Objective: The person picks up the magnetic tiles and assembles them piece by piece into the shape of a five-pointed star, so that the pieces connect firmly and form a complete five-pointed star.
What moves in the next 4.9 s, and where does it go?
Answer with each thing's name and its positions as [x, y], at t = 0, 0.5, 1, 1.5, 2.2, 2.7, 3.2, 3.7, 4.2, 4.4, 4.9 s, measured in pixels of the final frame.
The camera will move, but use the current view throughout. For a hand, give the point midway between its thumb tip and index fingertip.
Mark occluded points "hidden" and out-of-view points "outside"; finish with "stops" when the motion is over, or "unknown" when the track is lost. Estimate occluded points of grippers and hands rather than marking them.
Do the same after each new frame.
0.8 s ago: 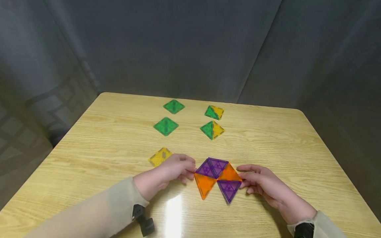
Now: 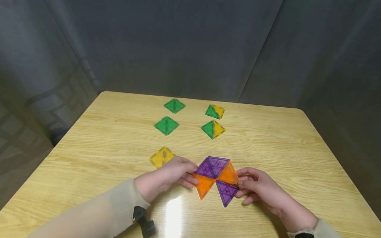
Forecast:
right hand: [238, 180] [238, 182] [237, 183] [235, 183] [235, 183] [235, 181] [234, 180] [231, 182] stops

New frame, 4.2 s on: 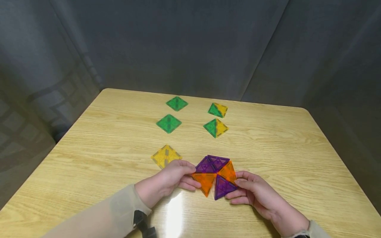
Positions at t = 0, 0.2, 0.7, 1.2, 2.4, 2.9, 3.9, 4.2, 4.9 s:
yellow magnetic tile pair: [166, 156] [166, 156] [166, 156] [166, 156] [166, 156] [166, 156] [167, 161] [168, 161] [181, 156]
left hand: [198, 172] [198, 171] [199, 172] [199, 173] [149, 142] [146, 152] [159, 158] [158, 158] [170, 154]
right hand: [235, 182] [234, 183] [233, 183] [234, 183] [222, 144] [186, 152] [192, 152] [191, 152] [195, 153]

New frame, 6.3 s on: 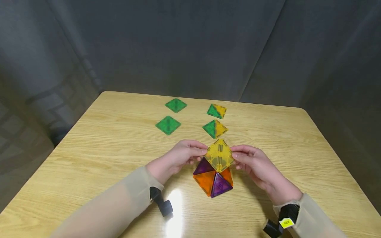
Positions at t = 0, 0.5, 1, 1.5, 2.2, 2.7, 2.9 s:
left hand: [210, 151] [210, 153] [210, 153] [210, 154] [211, 154] [184, 135] [163, 126]
right hand: [232, 154] [229, 154] [228, 155] [228, 156] [229, 158] [232, 136] [225, 125]

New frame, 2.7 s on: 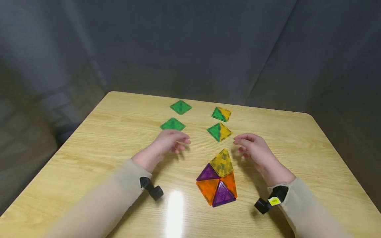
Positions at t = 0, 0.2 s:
left hand: [189, 137] [168, 127]
right hand: [237, 140] [230, 128]

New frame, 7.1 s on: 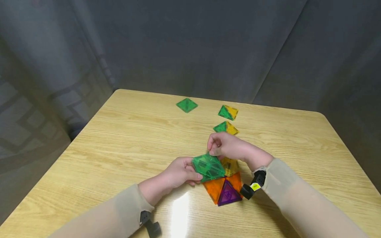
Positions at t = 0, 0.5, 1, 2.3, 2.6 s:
purple and orange magnetic tile assembly: [223, 186] [223, 186] [223, 186] [204, 169] [197, 156]
yellow magnetic tile pair: [230, 167] [230, 167] [230, 167] [214, 153] [208, 143]
green magnetic tile pair: [208, 167] [210, 170] [213, 172] [193, 152] [189, 140]
left hand: [206, 176] [206, 178] [206, 177] [185, 134] [180, 122]
right hand: [212, 152] [212, 157] [212, 157] [221, 144] [216, 136]

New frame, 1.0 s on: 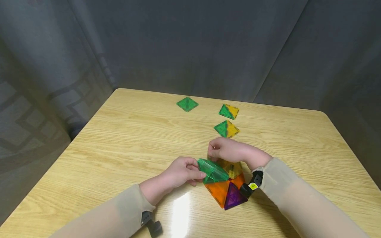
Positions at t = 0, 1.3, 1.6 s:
purple and orange magnetic tile assembly: [227, 188] [205, 168] [197, 156]
yellow magnetic tile pair: [233, 171] [215, 153] [208, 143]
green magnetic tile pair: [213, 172] [194, 151] [189, 140]
left hand: [206, 177] [185, 133] [180, 122]
right hand: [212, 156] [222, 144] [216, 135]

